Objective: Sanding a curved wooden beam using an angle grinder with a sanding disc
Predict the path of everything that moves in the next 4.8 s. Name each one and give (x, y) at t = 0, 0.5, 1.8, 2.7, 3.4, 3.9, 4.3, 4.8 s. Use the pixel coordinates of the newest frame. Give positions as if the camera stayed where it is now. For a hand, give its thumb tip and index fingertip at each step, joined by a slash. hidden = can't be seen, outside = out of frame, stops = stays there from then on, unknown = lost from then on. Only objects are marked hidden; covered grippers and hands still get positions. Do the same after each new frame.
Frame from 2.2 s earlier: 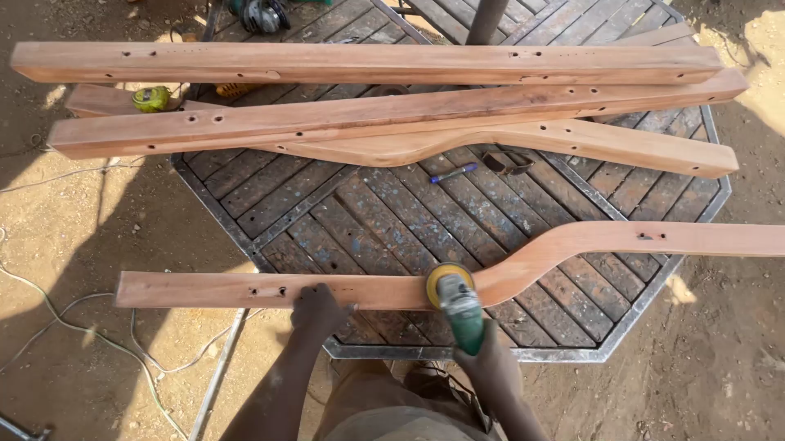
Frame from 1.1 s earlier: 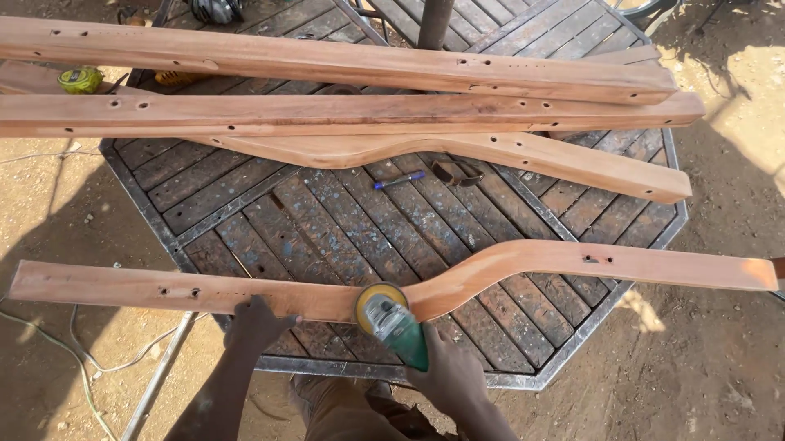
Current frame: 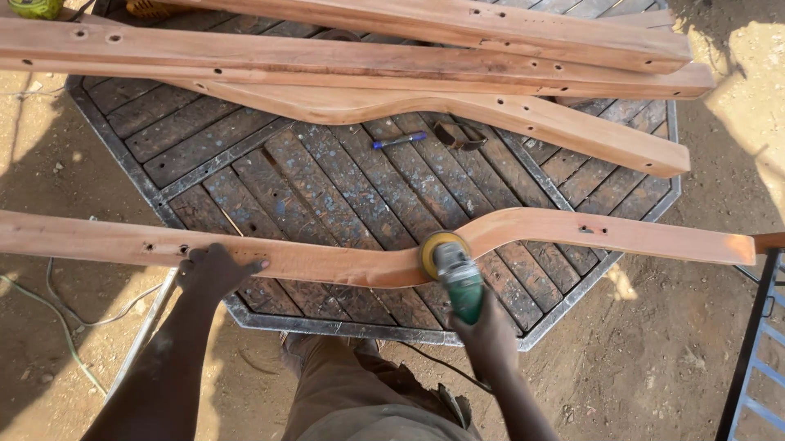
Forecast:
curved wooden beam: (392, 269) (387, 269) (397, 268) (406, 265) (416, 266) (394, 271) (383, 268) (390, 268)
green angle grinder with yellow sanding disc: (461, 284) (438, 299) (458, 301) (468, 297) (358, 306) (336, 311) (318, 314) (324, 307)
left hand: (269, 262)/(219, 258) (269, 266)/(219, 253) (268, 266)/(220, 254) (268, 262)/(221, 251) (223, 259)/(181, 243) (158, 251)/(119, 234) stops
right hand: (448, 316)/(473, 297) (427, 336)/(452, 316) (443, 333)/(472, 319) (447, 324)/(482, 306) (338, 338)/(379, 318) (306, 336)/(342, 333) (286, 340)/(329, 337) (291, 332)/(324, 336)

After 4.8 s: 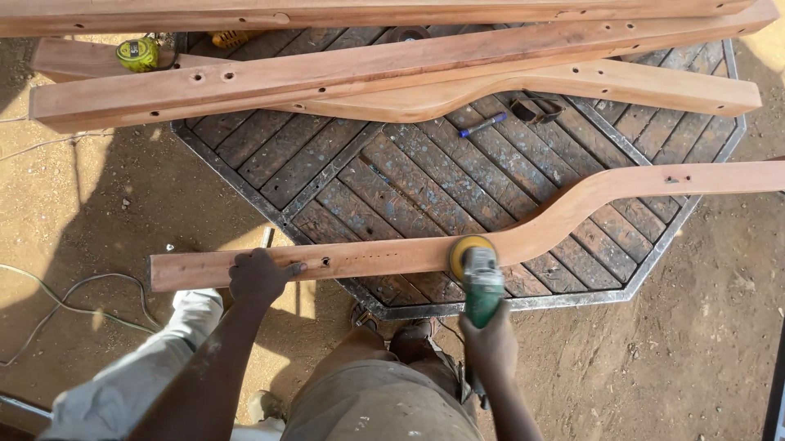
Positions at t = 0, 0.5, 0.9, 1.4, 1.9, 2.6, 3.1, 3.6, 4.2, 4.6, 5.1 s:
curved wooden beam: (515, 245) (498, 248) (525, 242) (514, 248) (512, 250) (534, 237) (522, 242) stops
green angle grinder with yellow sanding disc: (482, 290) (532, 266) (498, 262) (477, 270) (458, 277) (510, 266) (649, 225) (619, 234) (715, 209) (635, 215) (687, 195)
left hand: (305, 264)/(262, 259) (305, 265)/(262, 258) (306, 265)/(259, 256) (291, 266)/(250, 255) (295, 259)/(261, 248) (311, 260)/(288, 260) (472, 255)/(428, 257) (478, 255)/(433, 257) (479, 251)/(432, 253) (477, 250)/(427, 251) (476, 252)/(433, 255)
right hand: (462, 316)/(487, 315) (509, 288)/(538, 288) (477, 286)/(506, 280) unknown

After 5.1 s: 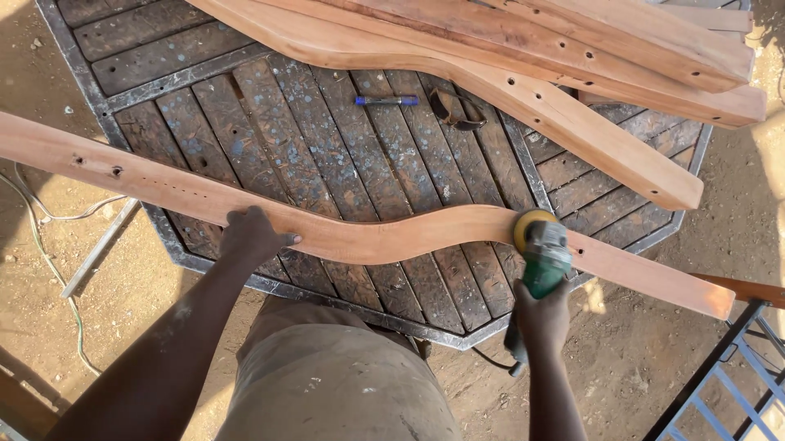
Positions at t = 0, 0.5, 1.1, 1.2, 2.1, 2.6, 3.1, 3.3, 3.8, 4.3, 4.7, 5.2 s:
green angle grinder with yellow sanding disc: (543, 265) (570, 269) (526, 243) (569, 261) (463, 247) (616, 303) (451, 249) (538, 264) (576, 291) (482, 265) (616, 321) (406, 253)
right hand: (515, 284)/(555, 282) (533, 278)/(580, 287) (498, 266)/(537, 258) (538, 274)/(580, 275) (453, 279)/(488, 254) (584, 296)/(620, 319) (448, 283)/(478, 252) (511, 283)/(542, 285) (542, 306)/(575, 314) (467, 292)/(502, 272) (584, 321)/(615, 342) (403, 292)/(433, 259)

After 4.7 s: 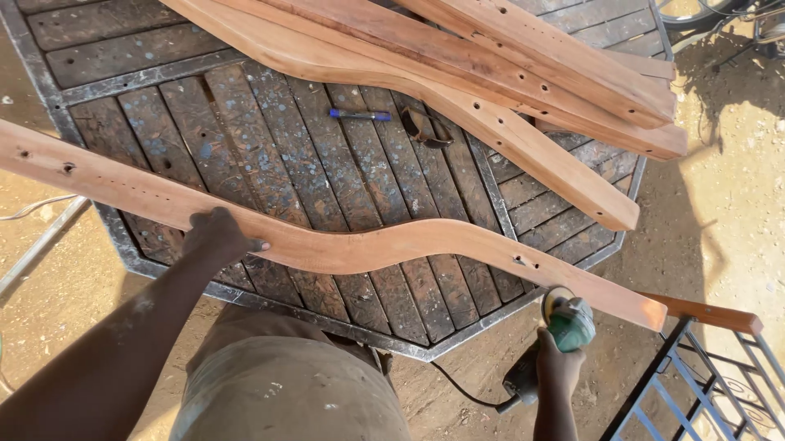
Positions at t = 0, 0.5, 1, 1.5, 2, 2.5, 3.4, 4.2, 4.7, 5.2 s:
curved wooden beam: (341, 254) (323, 252) (333, 254) (321, 254) (323, 256) (331, 256) stops
green angle grinder with yellow sanding disc: (564, 331) (372, 263) (542, 304) (469, 280) (491, 272) (565, 305) (537, 297) (404, 287) (423, 289) (528, 308)
right hand: (536, 330)/(564, 350) (368, 302)/(398, 270) (516, 317)/(543, 326) (445, 306)/(474, 295) (471, 295)/(505, 284) (531, 304)/(565, 323) (511, 307)/(540, 315) (393, 320)/(428, 291) (405, 321)/(440, 300) (498, 320)/(529, 325)

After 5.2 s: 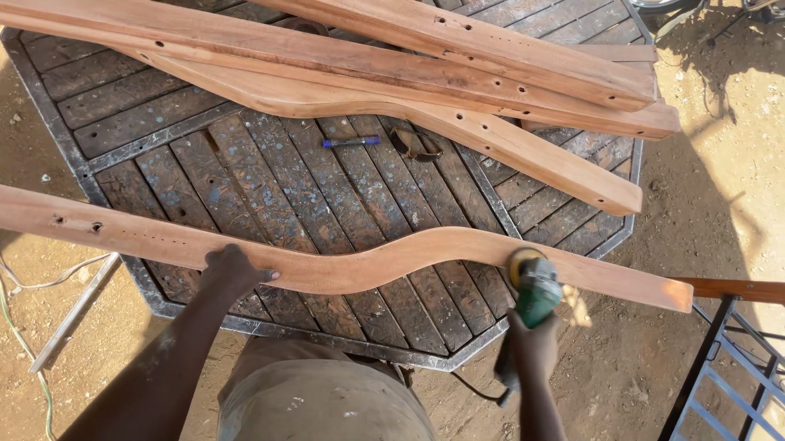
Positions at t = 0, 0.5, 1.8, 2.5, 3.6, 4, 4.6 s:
curved wooden beam: (341, 274) (322, 279) (153, 269) (161, 259) (221, 255) (234, 255) (239, 255)
green angle grinder with yellow sanding disc: (536, 299) (533, 386) (414, 302) (414, 319) (559, 368) (562, 369) (578, 394)
left hand: (279, 275)/(236, 258) (392, 284)/(389, 235) (315, 267)/(298, 235) (315, 217)/(306, 223) (362, 230)/(349, 243) stops
right hand: (508, 315)/(541, 316) (520, 375)/(521, 387) (394, 327)/(421, 320) (390, 342)/(418, 341) (529, 371)/(558, 386) (530, 371)/(559, 387) (546, 396)/(575, 413)

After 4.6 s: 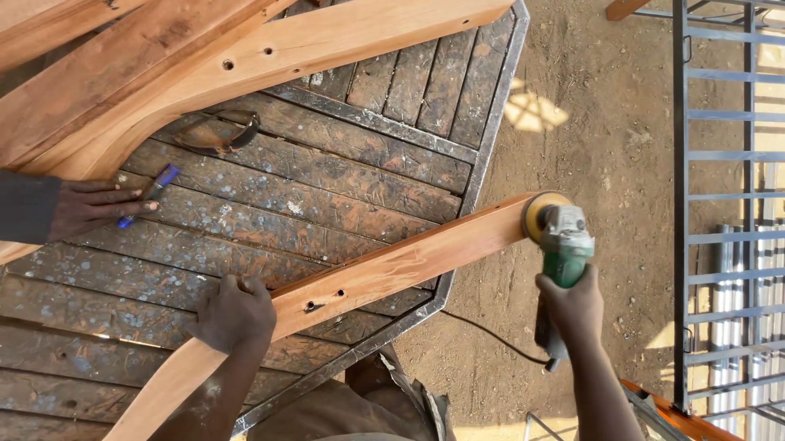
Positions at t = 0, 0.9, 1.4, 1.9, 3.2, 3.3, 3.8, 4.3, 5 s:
curved wooden beam: (126, 431) outside outside outside outside outside outside outside outside
green angle grinder with yellow sanding disc: (564, 252) (446, 284) (445, 285) (465, 308) (357, 358) (318, 377) (401, 345) (333, 343) (531, 280)
left hand: (243, 279)/(240, 287) (239, 279)/(239, 287) (234, 282)/(234, 289) (262, 348)/(245, 304) (236, 369)/(208, 318) (230, 372)/(201, 322) (196, 411)/(150, 360) (194, 399)/(160, 354) (353, 294)/(357, 257)
right hand: (535, 279)/(573, 270) (436, 328)/(465, 298) (425, 325)/(462, 302) (449, 354)/(483, 327) (351, 408)/(383, 369) (323, 426)/(352, 380) (371, 376)/(420, 360) (346, 396)/(371, 355) (522, 322)/(548, 294)

